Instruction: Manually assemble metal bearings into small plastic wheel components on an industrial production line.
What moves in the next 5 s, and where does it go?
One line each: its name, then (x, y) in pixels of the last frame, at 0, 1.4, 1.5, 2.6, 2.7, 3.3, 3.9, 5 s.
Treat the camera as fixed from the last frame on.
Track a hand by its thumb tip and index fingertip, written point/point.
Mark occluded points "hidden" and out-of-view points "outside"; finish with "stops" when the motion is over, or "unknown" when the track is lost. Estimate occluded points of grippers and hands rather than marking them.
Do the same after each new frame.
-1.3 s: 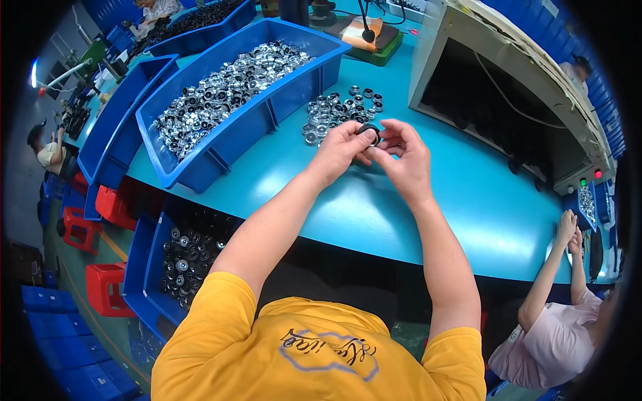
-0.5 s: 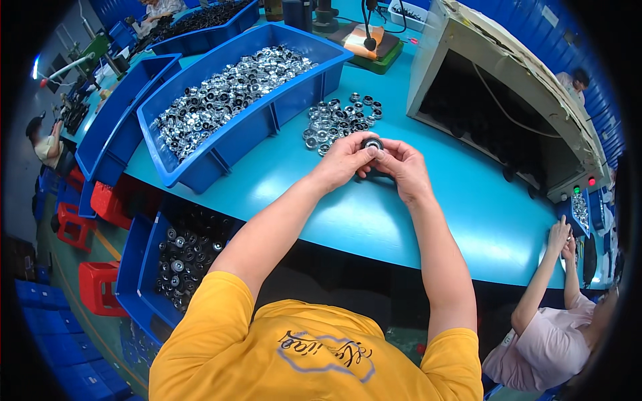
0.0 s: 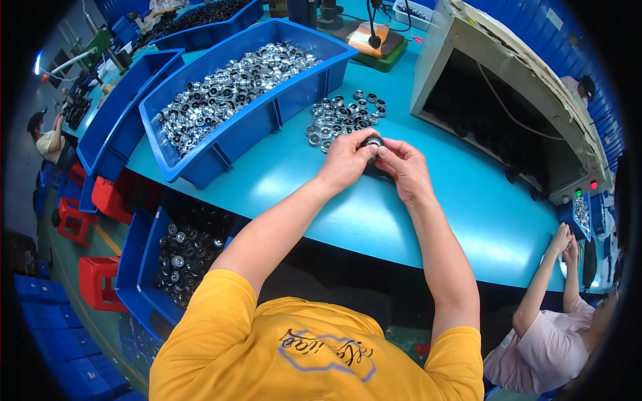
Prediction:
black wheel with metal hub: (372, 144) (386, 147) (386, 148) (382, 147) (384, 149) (382, 145) stops
left hand: (377, 149)/(382, 141) (380, 159)/(391, 138) (380, 159)/(391, 138) (385, 162)/(391, 135) (381, 162)/(390, 137) (383, 154)/(392, 138) (387, 163)/(391, 136) (383, 154)/(388, 137)

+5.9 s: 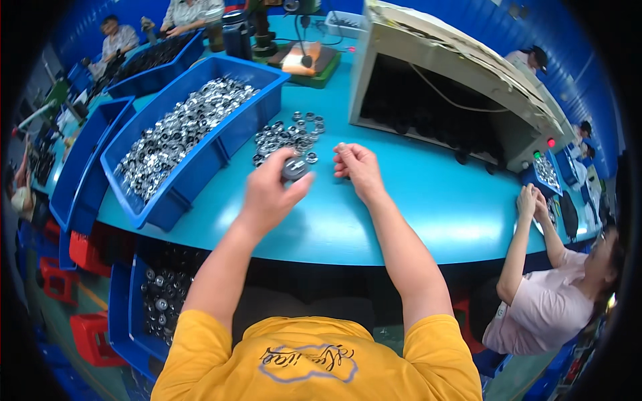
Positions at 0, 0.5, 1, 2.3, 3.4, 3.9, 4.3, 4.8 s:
black wheel with metal hub: (294, 168) (161, 316) hidden hidden hidden hidden hidden hidden
black rubber tire: hidden hidden hidden hidden (387, 151) (299, 181) (313, 153) (305, 143)
left hand: (303, 181)/(295, 166) (162, 319)/(154, 307) (298, 235)/(305, 225) (354, 218)/(357, 214) (325, 169)/(324, 150) (263, 130)/(269, 125) (302, 145)/(307, 149) (293, 139)/(304, 144)
right hand: (341, 146)/(335, 153) (365, 132)/(365, 132) (373, 95)/(373, 83) (383, 66)/(392, 58) (385, 154)/(389, 139) (305, 192)/(306, 180) (316, 163)/(320, 147) (345, 133)/(341, 122)

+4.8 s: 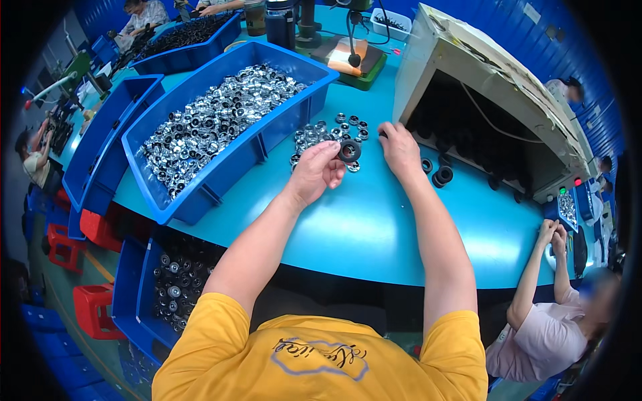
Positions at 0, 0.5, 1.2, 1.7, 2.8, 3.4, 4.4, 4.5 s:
shiny metal hub: (353, 166) hidden hidden (365, 162) (359, 163) (347, 160) (356, 159) (356, 159)
left hand: (337, 145)/(347, 152) (344, 152)/(355, 158) (342, 148)/(354, 160) (338, 146)/(349, 155) (354, 162)/(363, 155) (351, 158)/(355, 150) (359, 172)/(358, 143) (359, 172)/(358, 143)
right hand: (385, 141)/(382, 129) (368, 152)/(363, 150) (356, 174)/(362, 160) (363, 170)/(368, 159) (358, 170)/(367, 157) (355, 169)/(362, 150) (360, 159)/(358, 154) (360, 159)/(358, 154)

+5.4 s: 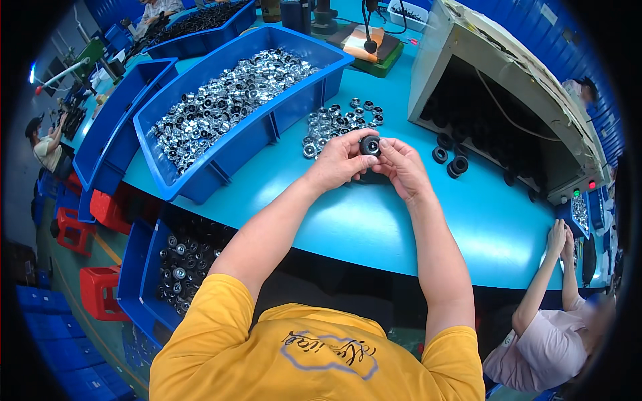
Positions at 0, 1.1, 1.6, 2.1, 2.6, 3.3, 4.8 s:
shiny metal hub: (372, 146) (363, 146) (367, 149) (368, 148) (367, 147) (359, 141) hidden
black rubber tire: (439, 154) (439, 154) (439, 154) (439, 154) (439, 154) (439, 154) (371, 138)
left hand: (376, 161)/(378, 138) (369, 158)/(362, 140) (369, 161)/(364, 140) (375, 164)/(365, 144) (377, 163)/(364, 146) (371, 156)/(359, 137) (364, 138)/(370, 140)
right hand: (382, 142)/(374, 144) (369, 150)/(365, 148) (370, 152)/(366, 150) (380, 144)/(368, 150) (381, 142)/(368, 150) (391, 137)/(389, 146) (375, 151)/(377, 140)

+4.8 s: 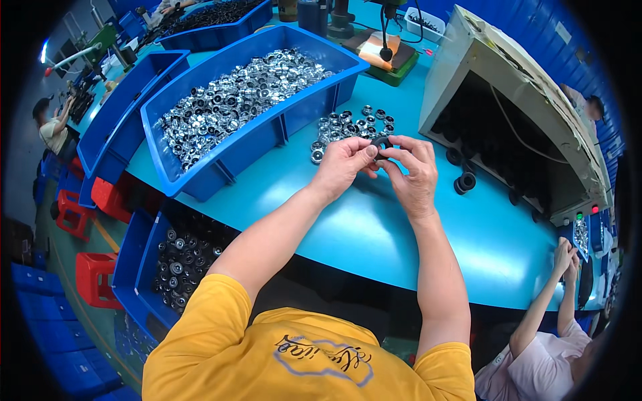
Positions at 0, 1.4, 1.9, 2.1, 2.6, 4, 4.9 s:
black rubber tire: (380, 147) (380, 149) (378, 146) (377, 146) (373, 144) (371, 147) (367, 144)
shiny metal hub: hidden hidden hidden hidden (389, 165) (392, 155) (399, 150)
left hand: (374, 148)/(380, 149) (375, 148)/(378, 147) (368, 148)/(378, 149) (367, 148)/(377, 151) (355, 133)/(374, 146) (360, 139)/(372, 147) (378, 154)/(366, 134)
right hand: (384, 161)/(387, 151) (395, 147)/(383, 151) (365, 176)/(366, 163) (370, 172)/(371, 160) (385, 168)/(386, 162) (394, 153)/(387, 143) (404, 150)/(396, 140)

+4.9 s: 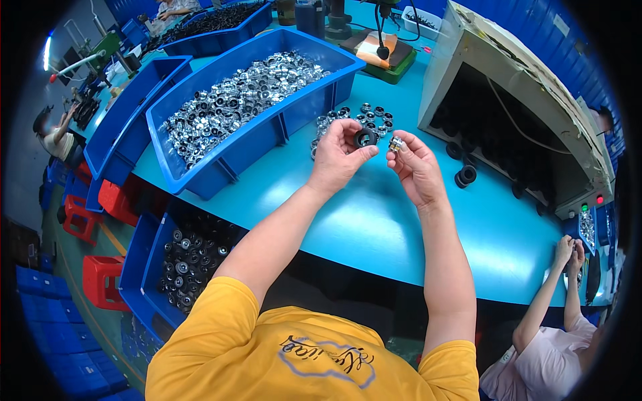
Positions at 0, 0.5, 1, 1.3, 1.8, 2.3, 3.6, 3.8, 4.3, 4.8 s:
left hand: (376, 148)/(364, 130) (384, 156)/(369, 133) (385, 161)/(371, 135) (384, 161)/(372, 134) (379, 158)/(371, 128) (377, 160)/(376, 132) (372, 155)/(373, 128) (372, 155)/(373, 128) (371, 156)/(373, 142) (355, 134)/(369, 137)

